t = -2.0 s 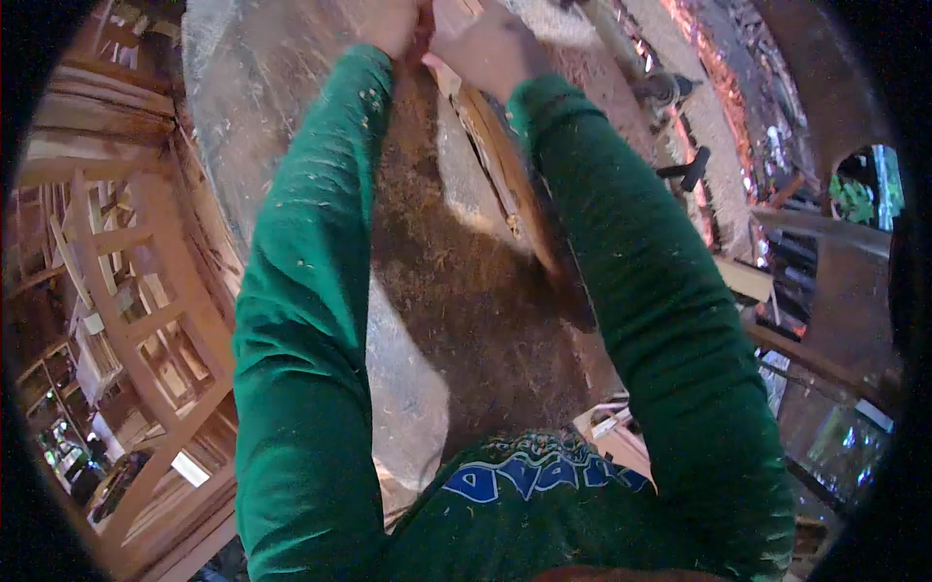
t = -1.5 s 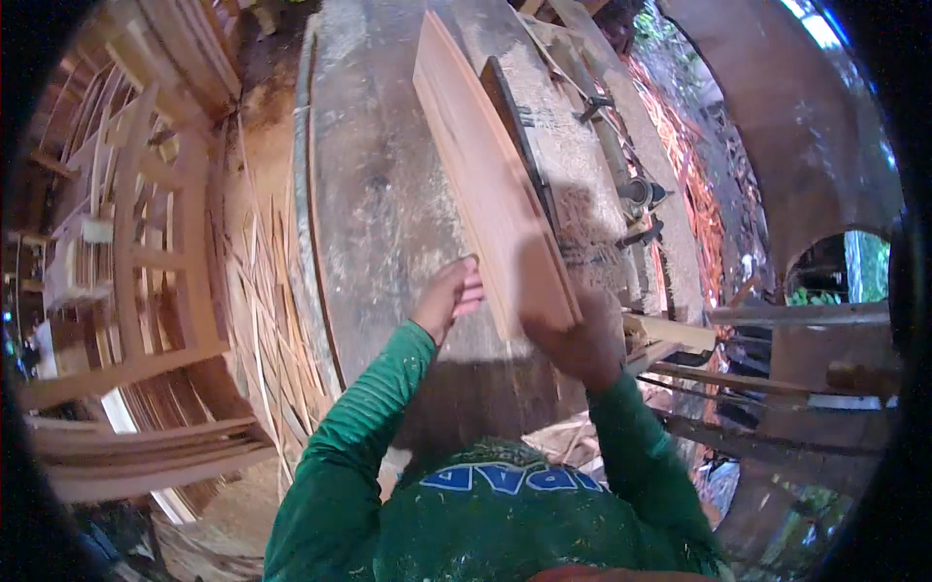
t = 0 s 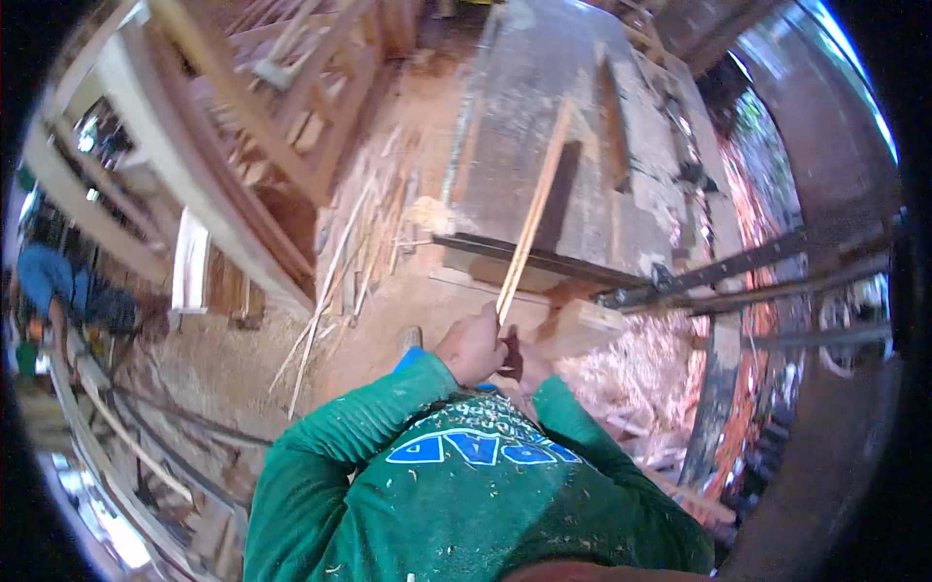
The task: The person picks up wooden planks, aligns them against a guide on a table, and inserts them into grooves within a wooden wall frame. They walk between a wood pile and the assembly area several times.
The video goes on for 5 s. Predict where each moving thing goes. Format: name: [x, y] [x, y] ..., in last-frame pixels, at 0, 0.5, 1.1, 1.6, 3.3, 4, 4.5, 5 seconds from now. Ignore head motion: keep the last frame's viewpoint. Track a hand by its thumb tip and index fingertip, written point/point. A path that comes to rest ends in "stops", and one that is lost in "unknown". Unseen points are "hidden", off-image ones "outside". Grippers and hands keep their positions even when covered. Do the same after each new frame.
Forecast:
light wooden plank: [533, 218] [403, 324] [179, 346] [160, 379] [198, 235] [191, 229] [192, 227] [189, 247]
left hand: [501, 343]/[494, 316] [317, 422]/[319, 388] [190, 448]/[200, 438] [178, 456]/[187, 459] [195, 315]/[200, 315] [190, 305]/[186, 300] [191, 301]/[187, 297] [199, 324]/[194, 319]
right hand: [514, 328]/[494, 342] [455, 268]/[443, 275] [196, 278]/[187, 284] [205, 342]/[211, 349] [226, 257]/[232, 258] [207, 324]/[214, 319] [208, 320]/[214, 320] [225, 340]/[231, 337]

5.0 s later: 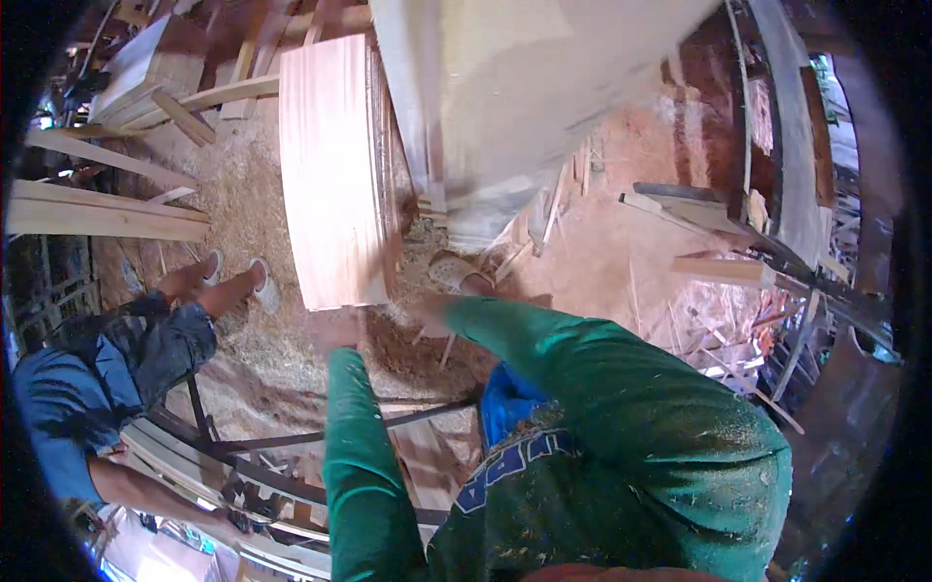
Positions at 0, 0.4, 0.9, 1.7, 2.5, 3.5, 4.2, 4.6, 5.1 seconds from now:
light wooden plank: hidden hidden [714, 264] [714, 264] [698, 275] [754, 354] [756, 289] [781, 291] [791, 241]
left hand: [349, 311]/[330, 304] [478, 379]/[466, 378] [492, 357]/[484, 351] [712, 345]/[703, 334] [690, 340]/[679, 328] [682, 310]/[677, 327] [779, 222]/[780, 228] [813, 237]/[808, 247] [822, 204]/[812, 209]
right hand: [422, 329]/[426, 321] [603, 315]/[603, 309] [650, 339]/[647, 334] [739, 286]/[747, 275] [698, 314]/[696, 312] [786, 394]/[790, 384] [778, 393]/[784, 381] [787, 392]/[794, 377] [794, 338]/[792, 334]

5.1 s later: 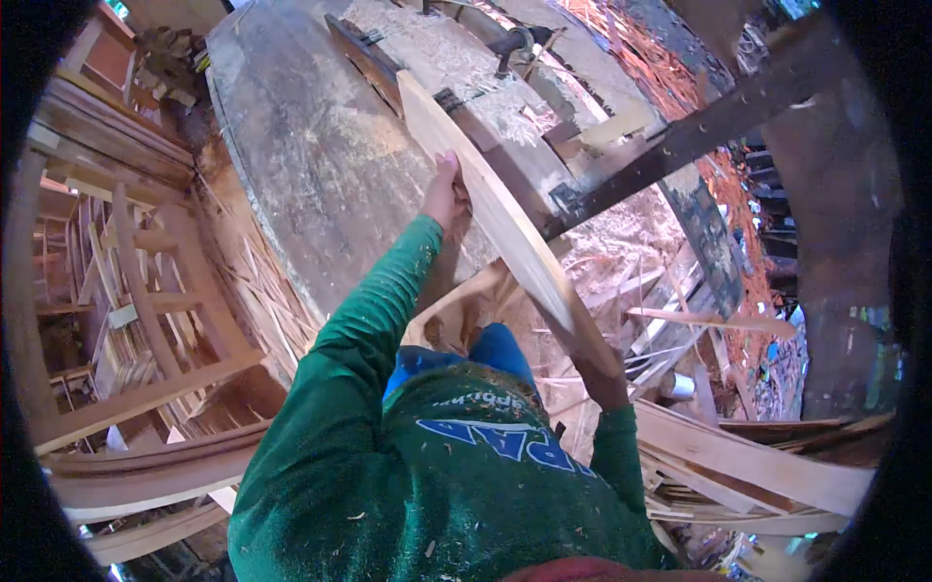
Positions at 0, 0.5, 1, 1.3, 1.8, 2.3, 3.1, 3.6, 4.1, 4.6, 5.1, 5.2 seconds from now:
light wooden plank: [498, 218] [463, 177] [441, 172] [433, 158] [425, 130] [418, 118] [422, 109] [405, 85] [400, 71] [396, 64] [385, 62] [382, 65]
left hand: [446, 153]/[465, 161] [411, 119]/[432, 130] [383, 108]/[400, 111] [377, 99]/[396, 103] [370, 77]/[396, 86] [360, 63]/[384, 71] [384, 86]/[396, 97] [411, 99]/[423, 124] [381, 68]/[394, 94] [372, 53]/[386, 68] [343, 35]/[365, 34] [347, 32]/[369, 35]
right hand: [576, 356]/[580, 343] [548, 305]/[547, 287] [528, 297]/[527, 270] [519, 277]/[517, 251] [506, 248]/[512, 227] [483, 208]/[491, 189] [460, 179]/[470, 167] [442, 142]/[440, 137] [401, 108]/[408, 89] [373, 74]/[376, 61] [364, 63]/[368, 46] [361, 61]/[365, 44]

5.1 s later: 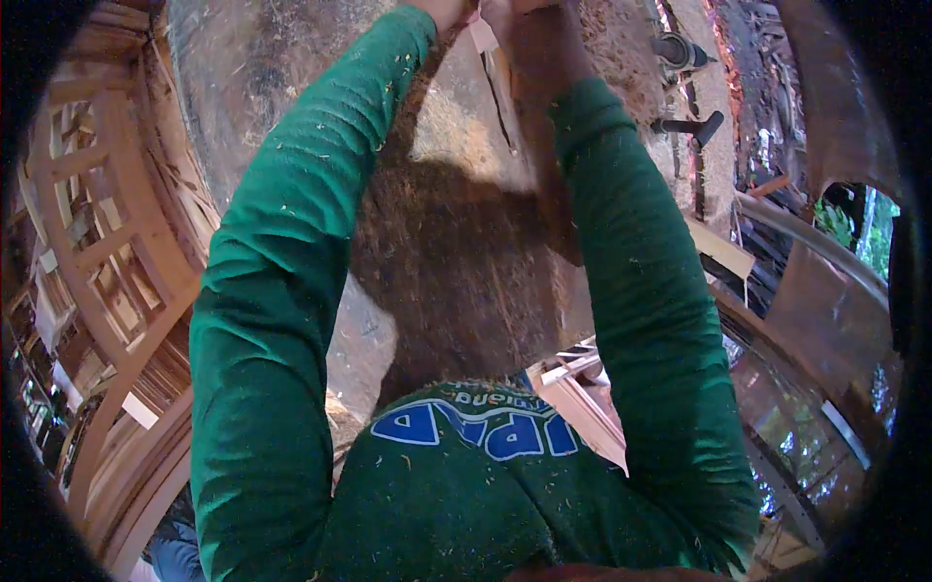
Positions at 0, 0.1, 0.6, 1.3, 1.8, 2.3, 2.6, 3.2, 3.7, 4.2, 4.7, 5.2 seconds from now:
light wooden plank: [517, 4] [515, 11] [502, 62] [463, 213] [778, 503] [552, 387] [554, 383] [563, 349] [552, 304] [554, 246] [561, 208] [555, 199]
left hand: outside outside outside [496, 282]/[565, 198] outside/[690, 535] [494, 276]/[598, 302] [499, 271]/[569, 315] [532, 235]/[531, 187] [515, 177]/[518, 148] [515, 127]/[525, 123] [512, 75]/[531, 112] [491, 21]/[501, 27]
right hand: outside outside outside [547, 373]/[562, 351] [639, 440]/[658, 418] [559, 478]/[580, 461] [564, 493]/[581, 476] [567, 444]/[582, 426] [566, 414]/[574, 400] [574, 405]/[584, 385] [577, 380]/[589, 361] [577, 363]/[588, 342]

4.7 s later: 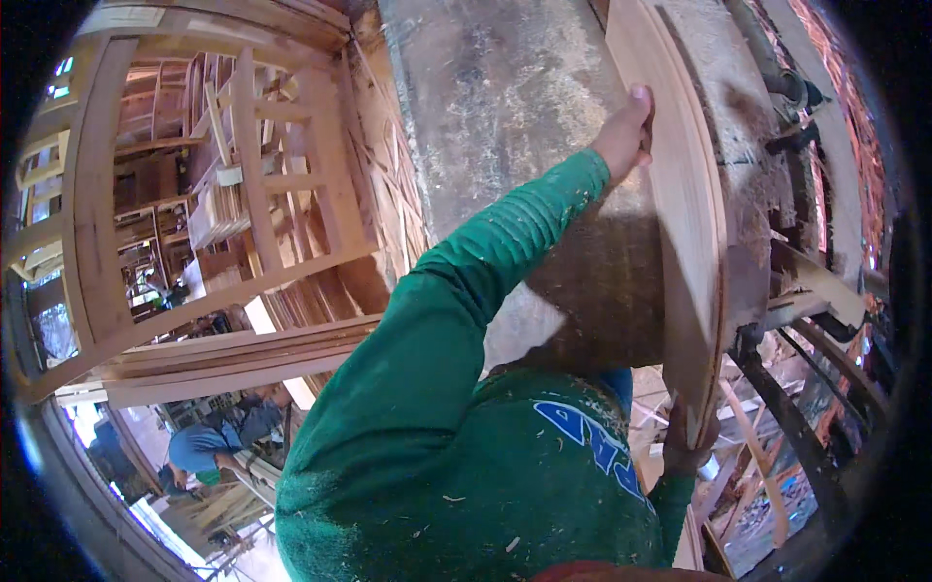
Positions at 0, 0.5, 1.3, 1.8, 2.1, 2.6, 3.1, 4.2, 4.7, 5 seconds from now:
light wooden plank: [684, 204] [676, 189] [673, 110] [673, 96] [670, 105] [659, 93] [666, 103] hidden hidden hidden
left hand: [638, 85]/[661, 122] [619, 45]/[635, 57] [648, 68]/[643, 50] [667, 119]/[676, 128] [647, 88]/[639, 93] [621, 39]/[640, 62] [629, 45]/[660, 63] outside/[628, 22] outside outside
right hand: [679, 399]/[696, 385] [682, 367]/[698, 349] [712, 298]/[739, 288] [703, 257]/[732, 246] [680, 207]/[698, 200] [667, 143]/[678, 130] [654, 88]/[661, 62] [628, 28]/[654, 21] [615, 7]/[630, 7] outside

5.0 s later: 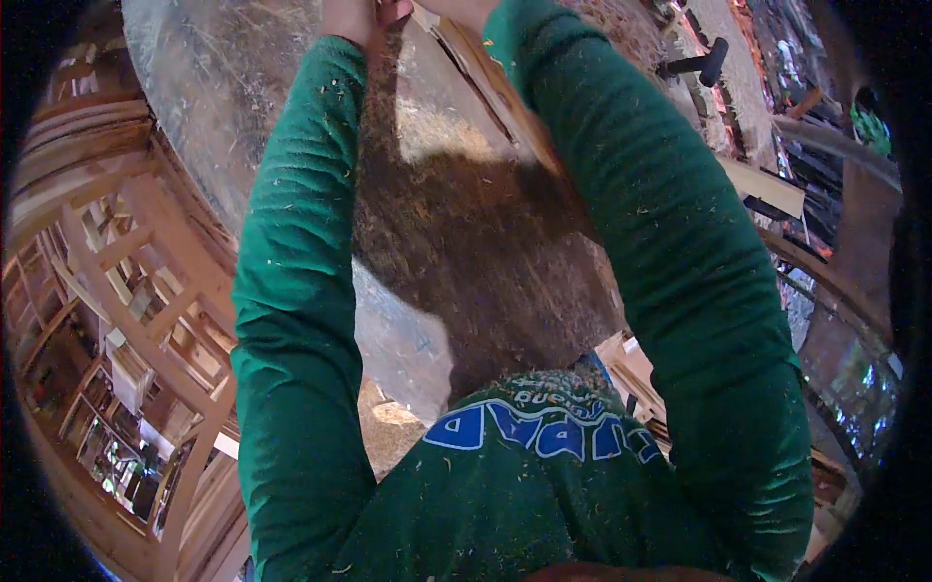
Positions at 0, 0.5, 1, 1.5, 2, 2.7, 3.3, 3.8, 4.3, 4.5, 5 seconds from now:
light wooden plank: hidden outside [362, 86] [565, 312] [440, 386] [457, 461] [447, 494] [388, 528] [318, 497] [299, 485] [273, 458]
left hand: outside outside [423, 190]/[446, 174] [525, 338]/[526, 302] [492, 482]/[479, 465] [468, 502]/[469, 492] [435, 510]/[445, 506] [407, 544]/[400, 538] [369, 519]/[363, 512] [347, 512]/[346, 506] [332, 486]/[326, 483]
right hand: outside outside [549, 265]/[558, 223] [694, 360]/[697, 347] [595, 379]/[592, 365] [575, 398]/[586, 380] [467, 476]/[484, 457] [393, 512]/[399, 491] [339, 494]/[344, 480] [329, 495]/[332, 482] [349, 467]/[351, 457]

